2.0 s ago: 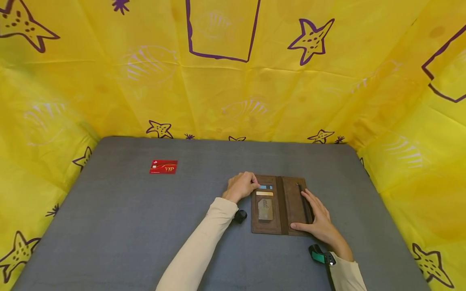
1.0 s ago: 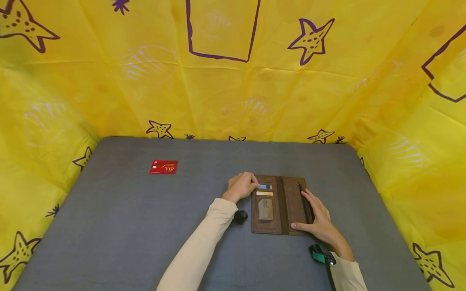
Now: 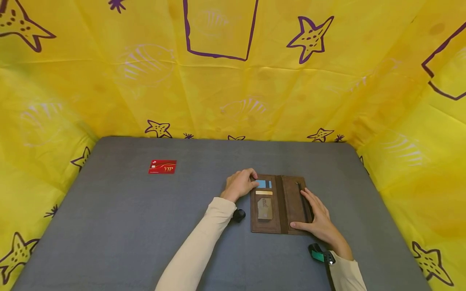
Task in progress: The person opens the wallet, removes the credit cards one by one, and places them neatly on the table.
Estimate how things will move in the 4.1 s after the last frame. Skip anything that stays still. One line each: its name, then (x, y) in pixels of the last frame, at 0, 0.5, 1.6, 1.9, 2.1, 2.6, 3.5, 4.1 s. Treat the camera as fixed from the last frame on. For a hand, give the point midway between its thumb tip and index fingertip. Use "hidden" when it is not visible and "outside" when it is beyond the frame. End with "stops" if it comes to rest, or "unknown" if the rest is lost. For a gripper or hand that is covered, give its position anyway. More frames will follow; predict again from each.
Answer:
light blue card with black stripe: (264, 184) (264, 183) (264, 181) (264, 181) (263, 180) (261, 176) (239, 164) (220, 164)
left hand: (256, 182) (256, 181) (258, 177) (258, 177) (257, 176) (252, 170) (230, 163) (210, 164)

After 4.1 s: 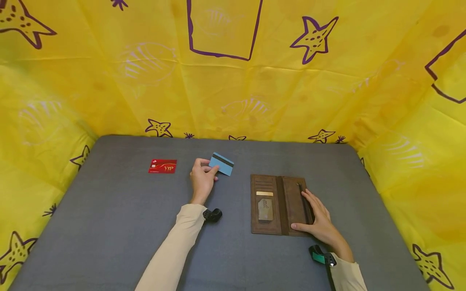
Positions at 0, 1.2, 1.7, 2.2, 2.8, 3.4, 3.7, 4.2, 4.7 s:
light blue card with black stripe: (221, 164) (204, 171) (201, 171) (194, 167) stops
left hand: (211, 164) (196, 169) (192, 171) (188, 168) (186, 168) (185, 167) (185, 167) (190, 167) (208, 171)

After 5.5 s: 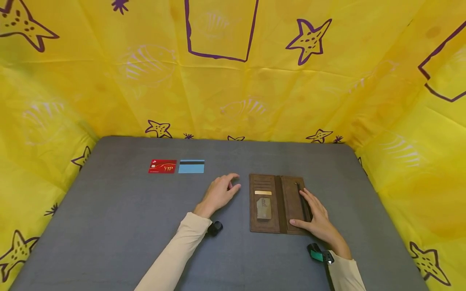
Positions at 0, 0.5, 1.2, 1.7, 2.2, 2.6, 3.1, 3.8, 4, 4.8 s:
left hand: (237, 182) (248, 185) (260, 189) (257, 194) stops

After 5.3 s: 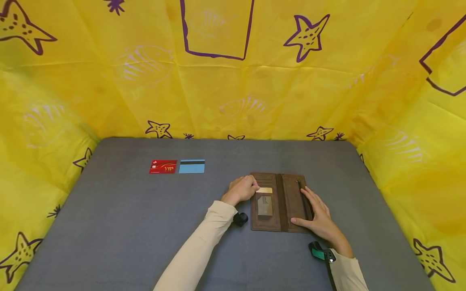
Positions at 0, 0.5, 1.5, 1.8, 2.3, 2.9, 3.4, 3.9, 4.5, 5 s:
gold card: (264, 191) (264, 190) (264, 190) (264, 190) (264, 189) (263, 188) (264, 188) (263, 188) (261, 185) (258, 181)
left hand: (257, 189) (255, 189) (256, 190) (256, 190) (255, 186) (255, 183) (257, 186) (257, 188) (254, 182) (248, 174)

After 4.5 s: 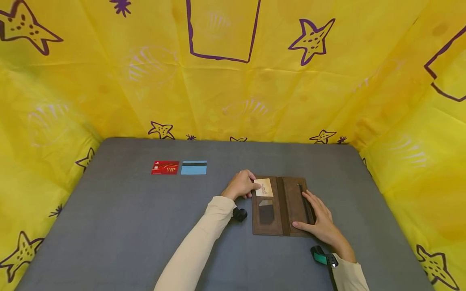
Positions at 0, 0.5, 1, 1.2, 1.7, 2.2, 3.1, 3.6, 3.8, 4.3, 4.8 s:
gold card: (264, 188) (260, 183) (260, 183) (259, 184) (257, 185) (248, 181) (226, 170) (223, 168) stops
left hand: (256, 184) (250, 176) (251, 178) (251, 179) (249, 182) (240, 179) (217, 170) (215, 168) stops

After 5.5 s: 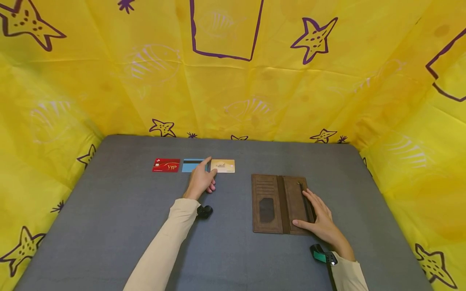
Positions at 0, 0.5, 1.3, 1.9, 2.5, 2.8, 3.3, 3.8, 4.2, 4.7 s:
left hand: (211, 163) (212, 163) (212, 164) (213, 164) (214, 164) (214, 164) (214, 164) (217, 167) (230, 173) (252, 180)
right hand: (297, 208) (297, 208) (299, 205) (294, 201) (280, 203) (273, 207) (269, 211) (282, 205) (290, 204) (292, 206)

